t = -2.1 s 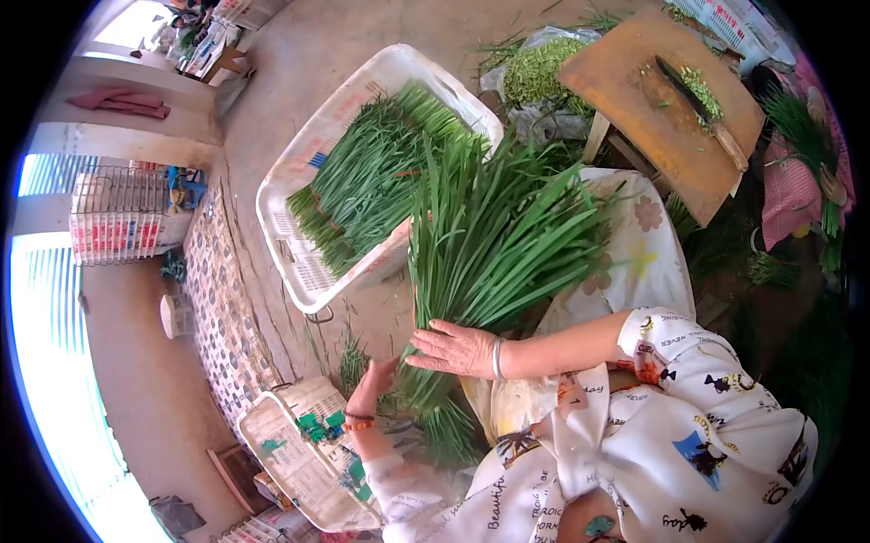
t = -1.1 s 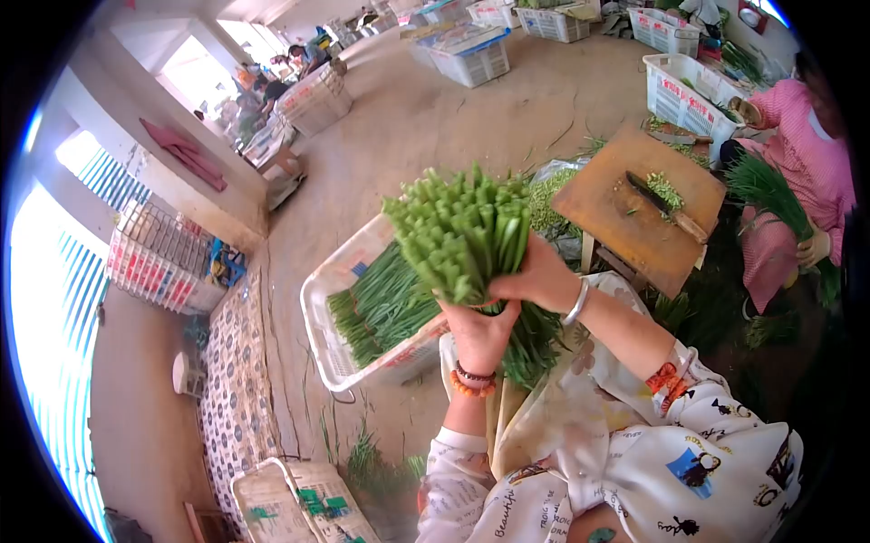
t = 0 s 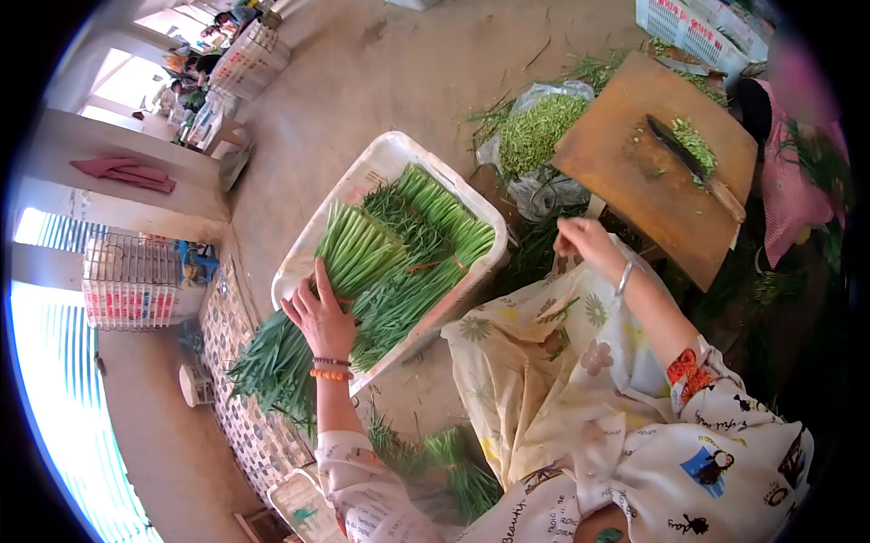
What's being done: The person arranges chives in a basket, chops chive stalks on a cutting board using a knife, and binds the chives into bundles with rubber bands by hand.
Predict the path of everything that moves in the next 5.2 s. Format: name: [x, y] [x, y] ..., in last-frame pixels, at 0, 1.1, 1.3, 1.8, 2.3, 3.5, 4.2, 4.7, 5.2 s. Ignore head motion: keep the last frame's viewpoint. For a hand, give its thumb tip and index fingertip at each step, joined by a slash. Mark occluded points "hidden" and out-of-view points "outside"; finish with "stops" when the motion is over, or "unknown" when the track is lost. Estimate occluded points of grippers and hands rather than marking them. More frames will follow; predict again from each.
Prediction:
banded bundle of chives: [324, 299] [427, 272] [414, 264] [415, 273] [418, 275] hidden hidden hidden hidden
left hand: [340, 303]/[314, 261] [454, 260]/[438, 232] [444, 265]/[425, 237] [425, 295]/[404, 264] [428, 295]/[407, 263] unknown
right hand: [558, 221]/[562, 246] [467, 258]/[465, 253] [441, 255]/[424, 239] [455, 255]/[439, 241] [456, 253]/[436, 238] unknown

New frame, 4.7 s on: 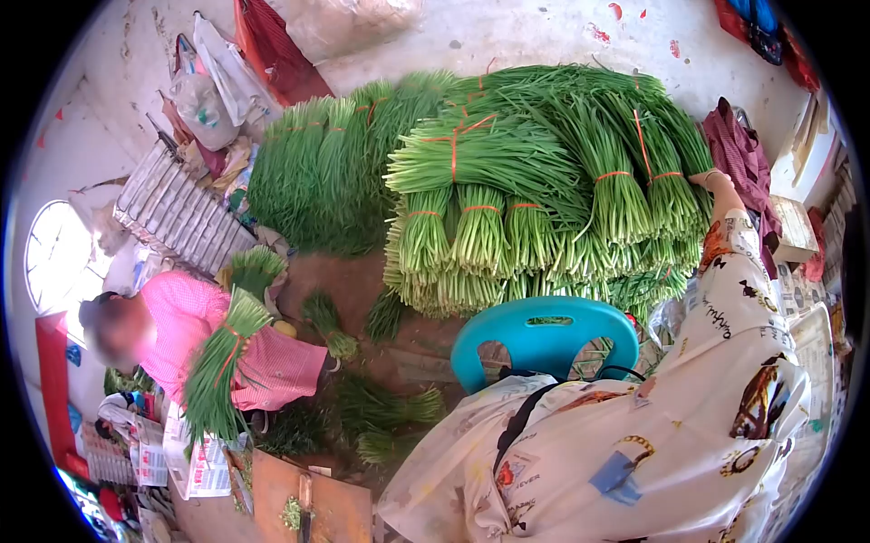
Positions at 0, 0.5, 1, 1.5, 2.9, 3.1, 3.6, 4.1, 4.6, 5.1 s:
chive bundle with long red tie: [697, 170] [681, 144] [648, 88] [297, 189] outside outside outside outside outside outside
right hand: [689, 179]/[714, 175] [679, 162]/[698, 161] [673, 110]/[662, 59] [367, 133]/[279, 127] [311, 496]/[302, 494] [311, 494]/[303, 494] [321, 499]/[310, 496] [326, 499]/[320, 498] [324, 506]/[316, 502] [330, 512]/[324, 508]

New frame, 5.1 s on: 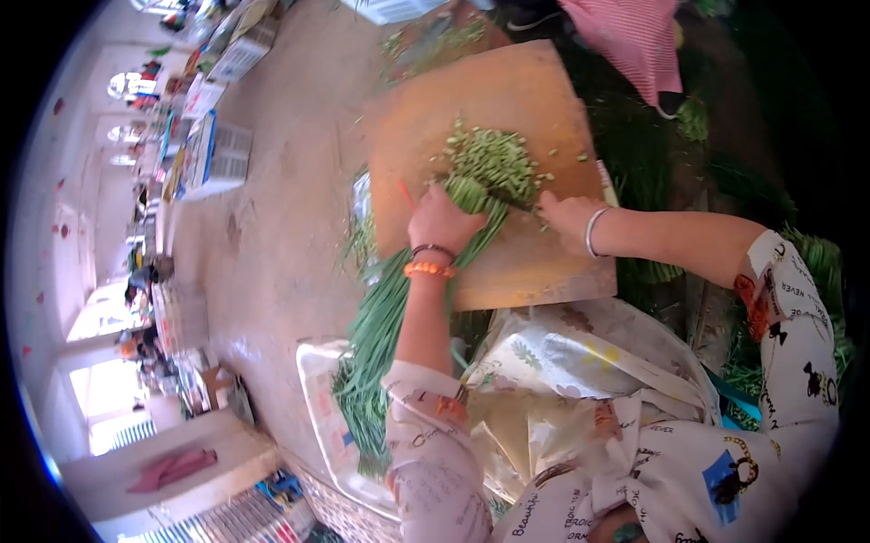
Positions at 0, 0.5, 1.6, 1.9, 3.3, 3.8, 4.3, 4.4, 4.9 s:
chive bundle with long red tie: [408, 271] [405, 280] [449, 491] [433, 523] [438, 509] [429, 506] [441, 499] [441, 496] [428, 497]
wooden-handled knife: [506, 198] [504, 181] [509, 171] stops
left hand: [482, 217]/[440, 200] [478, 217]/[439, 202] [449, 525]/[462, 486] [430, 539]/[421, 498] [458, 512]/[454, 494] [473, 499]/[465, 483] [462, 512]/[461, 494] stops
right hand: [547, 234]/[542, 214] [535, 209]/[545, 192] [477, 478]/[460, 489] [524, 484]/[530, 495] [515, 480]/[511, 477] [465, 514]/[460, 507] [480, 507]/[475, 499] [465, 464]/[452, 460] [456, 518]/[463, 501]

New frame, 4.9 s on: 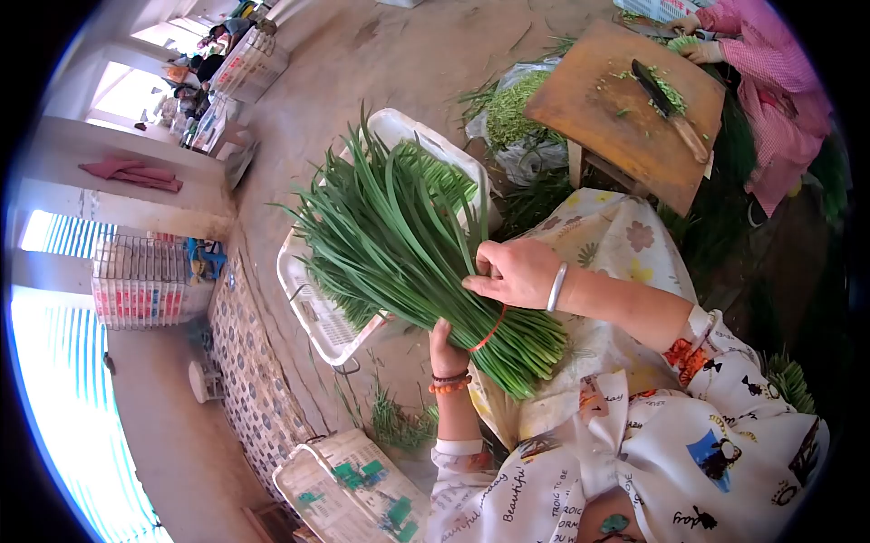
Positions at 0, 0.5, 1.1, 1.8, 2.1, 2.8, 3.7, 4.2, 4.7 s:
chive bundle with long red tie: [428, 269] [406, 266] [417, 281] [440, 290] [446, 295] [453, 293] [525, 298] [483, 287] [457, 296]
left hand: [443, 319]/[455, 299] [402, 314]/[412, 294] [397, 354]/[399, 324] [428, 362]/[427, 327] [435, 362]/[433, 335] [440, 361]/[432, 333] [485, 370]/[472, 340] [445, 332]/[446, 315] [434, 320]/[436, 307]
right hand: [474, 281]/[493, 271] [480, 361]/[474, 357] [488, 221]/[477, 227] [504, 254]/[506, 256] [525, 205]/[524, 203] [480, 222]/[477, 219] [540, 269]/[526, 283] [564, 224]/[555, 232] [495, 357]/[472, 340]

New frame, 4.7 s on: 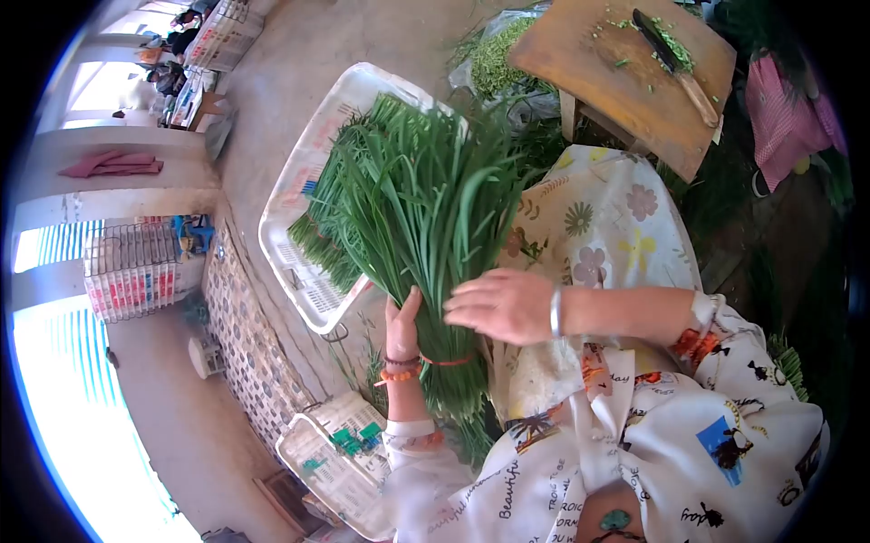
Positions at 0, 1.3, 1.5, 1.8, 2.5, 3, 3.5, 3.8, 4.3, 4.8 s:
chive bundle with long red tie: [435, 265] [469, 259] [464, 262] [459, 261] [456, 265] [455, 259] [458, 273] [465, 272] stops
left hand: [413, 290]/[415, 274] [446, 299]/[449, 272] [447, 295]/[446, 273] [454, 291]/[437, 272] [459, 293]/[439, 273] [465, 295]/[440, 272] [443, 326]/[423, 291] [450, 328]/[423, 284] [454, 328]/[423, 283] [457, 325]/[426, 278]
right hand: [477, 333]/[450, 316] [479, 337]/[463, 307] [468, 336]/[463, 296] [471, 327]/[474, 293] [461, 215]/[468, 210] [456, 220]/[464, 225] [472, 78]/[437, 108] [509, 170]/[499, 174] [536, 209]/[531, 205] [581, 162]/[575, 154]

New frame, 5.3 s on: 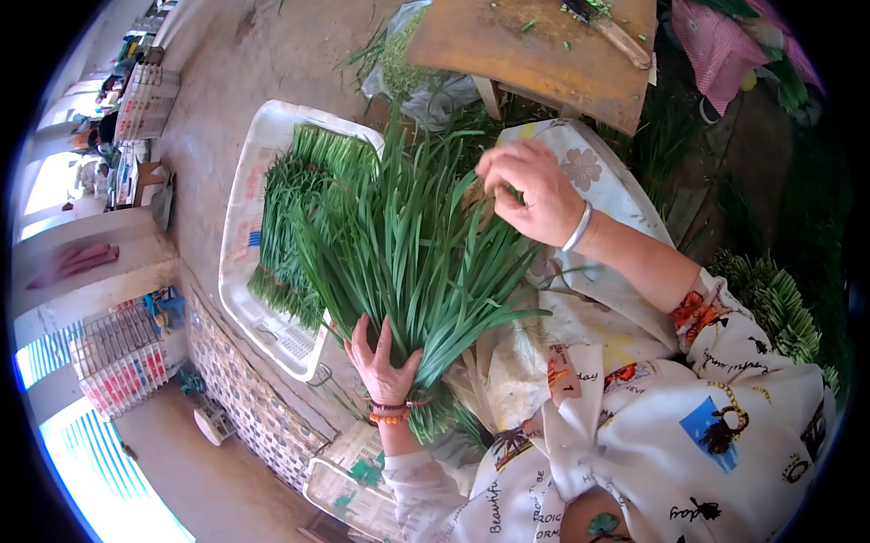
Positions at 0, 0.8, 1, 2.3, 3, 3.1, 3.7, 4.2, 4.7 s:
chive bundle with long red tie: [415, 296] [424, 295] [426, 292] [430, 286] [431, 287] [426, 291] [409, 312] [412, 308] [417, 310]
left hand: [420, 354]/[385, 321] [422, 338]/[415, 314] [422, 340]/[417, 314] [423, 336]/[417, 311] [424, 334]/[416, 310] [422, 334]/[413, 310] [377, 344]/[375, 337] [381, 340]/[379, 338] [389, 342]/[382, 342]
right hand: [504, 190]/[494, 189] [468, 297]/[477, 278] [493, 210]/[510, 206] [463, 195]/[468, 193] [497, 132]/[486, 124] [448, 213]/[420, 205] [440, 292]/[423, 279] [452, 356]/[422, 330] [415, 291]/[414, 281]

